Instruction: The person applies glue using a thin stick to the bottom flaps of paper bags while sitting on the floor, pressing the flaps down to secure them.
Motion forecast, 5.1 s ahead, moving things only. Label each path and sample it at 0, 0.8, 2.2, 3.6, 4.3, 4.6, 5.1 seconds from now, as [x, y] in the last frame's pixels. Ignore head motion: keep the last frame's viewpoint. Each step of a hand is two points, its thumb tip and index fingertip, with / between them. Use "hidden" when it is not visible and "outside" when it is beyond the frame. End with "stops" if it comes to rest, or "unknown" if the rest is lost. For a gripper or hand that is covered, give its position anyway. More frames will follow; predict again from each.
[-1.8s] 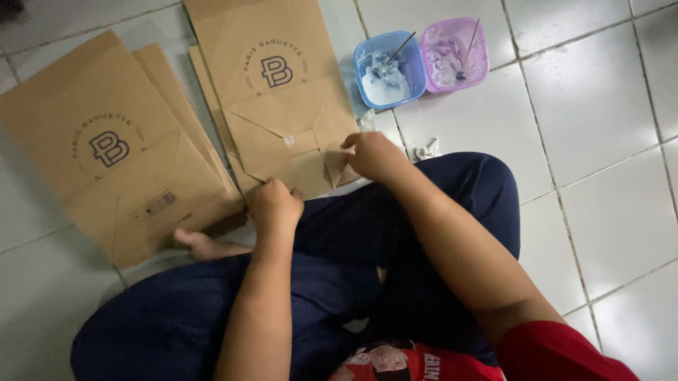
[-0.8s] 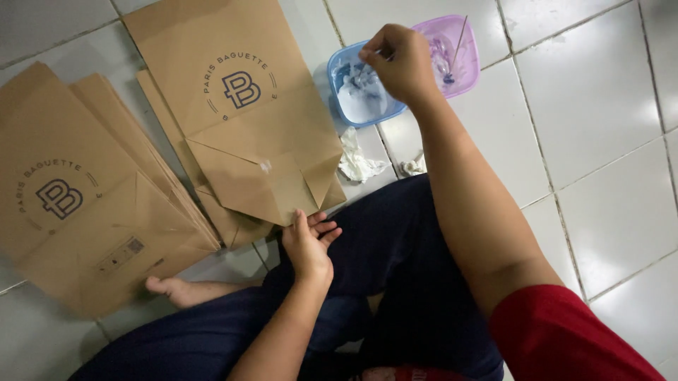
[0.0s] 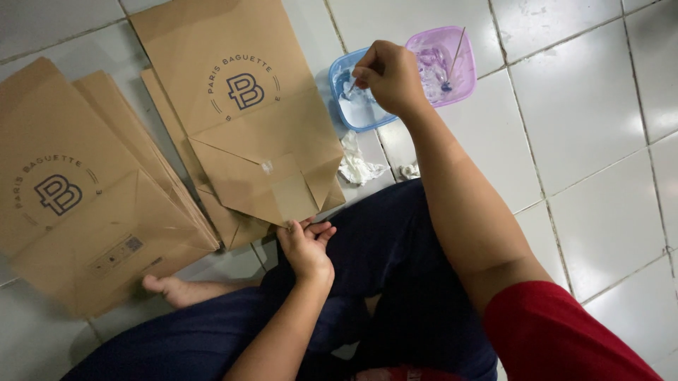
brown Paris Baguette paper bag: [247, 103] [246, 104] [250, 117] [258, 127] stops
thin glue stick: [356, 83] [368, 80] [357, 93] [251, 219] [226, 208] [247, 213] [226, 208]
left hand: [289, 223]/[297, 220] [289, 222]/[297, 220] [291, 221]/[300, 219] [303, 216]/[312, 215] [305, 216]/[314, 215] stops
right hand: [356, 71]/[363, 73] [390, 57]/[388, 57] [381, 61]/[387, 73] [240, 223]/[247, 215] [233, 206]/[225, 213] [243, 208]/[236, 213] [234, 202]/[229, 207]

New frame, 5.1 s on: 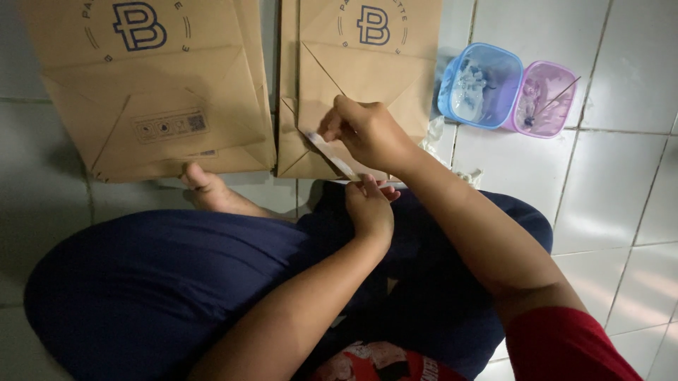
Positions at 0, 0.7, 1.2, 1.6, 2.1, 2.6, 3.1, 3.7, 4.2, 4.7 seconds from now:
thin glue stick: [322, 129] [340, 149] [325, 130] [327, 130] [354, 160] [348, 157] [322, 133] [344, 146] [350, 161] [354, 155]
right hand: [334, 127]/[333, 130] [337, 138]/[336, 142] [333, 130]/[335, 130] [338, 130]/[339, 130] [349, 153]/[354, 153] [355, 143]/[355, 143] [332, 138]/[337, 139] [342, 138]/[348, 137] [349, 154]/[353, 151] [361, 141]/[360, 145]

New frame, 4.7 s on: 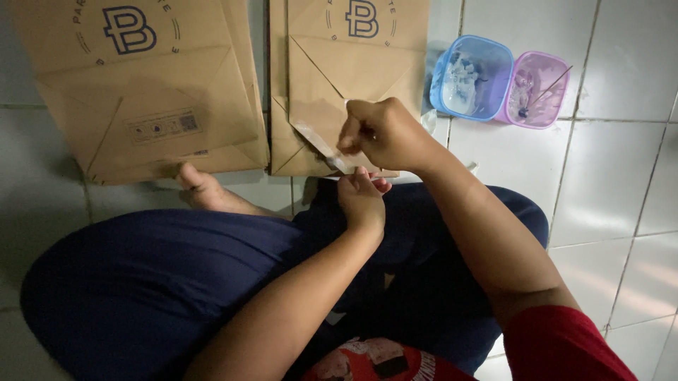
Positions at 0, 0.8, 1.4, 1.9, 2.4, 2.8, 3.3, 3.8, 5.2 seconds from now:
brown Paris Baguette paper bag: [357, 66] [358, 64] [365, 43] [368, 36] [369, 39] [364, 52] [363, 55] stops
thin glue stick: [345, 151] [375, 118] [505, 82] [479, 81] [491, 82] [392, 143] [381, 145] [380, 147] [385, 157]
left hand: [358, 168]/[361, 171] [358, 166]/[369, 172] [343, 165]/[348, 168] [346, 170]/[352, 169] [347, 168]/[347, 166] [350, 166]/[346, 171] [348, 165]/[346, 168] [349, 167]/[346, 170] [344, 173]/[340, 175]
right hand: [353, 137]/[351, 140] [399, 102]/[405, 113] [512, 71]/[527, 81] [481, 74]/[497, 81] [533, 56]/[539, 71] [384, 123]/[397, 122] [368, 134]/[379, 127] [375, 132]/[387, 129] [383, 139]/[380, 137]

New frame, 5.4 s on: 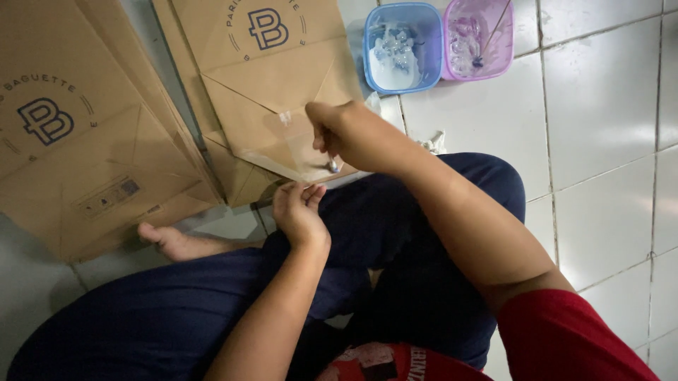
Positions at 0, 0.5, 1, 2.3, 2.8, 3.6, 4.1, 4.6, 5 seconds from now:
brown Paris Baguette paper bag: [274, 69] [273, 68] [274, 69] [273, 69] [273, 69] [270, 53] [269, 41] stops
thin glue stick: [328, 153] [323, 159] [332, 153] [318, 164] [309, 158] [440, 42] [402, 54] [406, 51] [387, 100]
right hand: [321, 140]/[319, 139] [321, 138]/[323, 143] [328, 139]/[329, 135] [313, 146]/[305, 141] [298, 141]/[299, 135] [465, 37]/[481, 36] [413, 40]/[423, 40] [431, 20]/[439, 26] [403, 64]/[414, 70]

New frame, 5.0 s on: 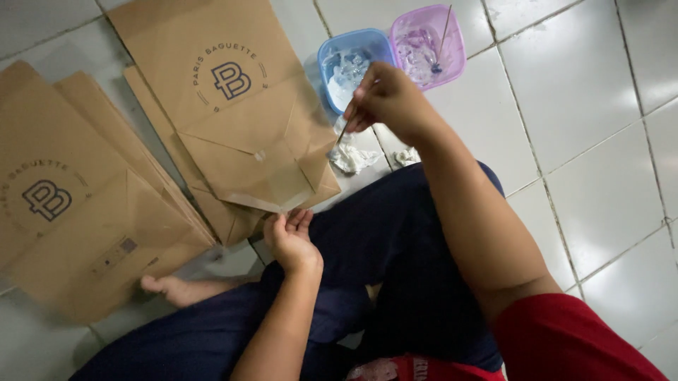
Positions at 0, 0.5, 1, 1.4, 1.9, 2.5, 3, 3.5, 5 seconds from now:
thin glue stick: [344, 128] [318, 160] [320, 155] [321, 161] [318, 172] [326, 142] [322, 150] [328, 148] [334, 131]
right hand: [352, 93]/[363, 96] [311, 140]/[319, 140] [313, 138]/[319, 134] [314, 147]/[314, 139] [310, 158]/[308, 149] [325, 128]/[327, 127] [323, 141]/[326, 134] [325, 142]/[325, 133] [339, 123]/[341, 123]

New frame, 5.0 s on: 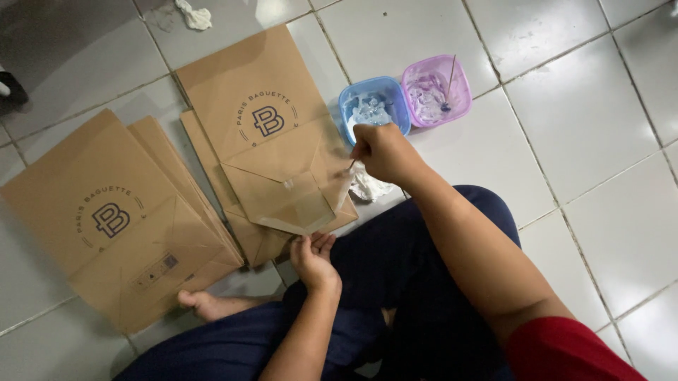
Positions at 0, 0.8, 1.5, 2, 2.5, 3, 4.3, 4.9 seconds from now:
thin glue stick: [353, 163] [348, 189] [393, 114] stops
large crumpled white tissue: [369, 184] [369, 184] [369, 184] [353, 199] [239, 226] [250, 191] [339, 200] [338, 195]
left hand: [304, 234]/[308, 238] [304, 238]/[308, 238] [302, 211]/[297, 183] [295, 238]/[285, 203] [276, 244]/[277, 228] [280, 247]/[273, 218] [311, 233]/[308, 199] [308, 233]/[307, 200]
right hand: [357, 156]/[359, 156] [349, 166]/[356, 161] [408, 119]/[396, 121] [369, 187]/[372, 187] [291, 201]/[282, 197] [285, 180]/[287, 176] [354, 189]/[357, 187] [352, 183]/[354, 183]

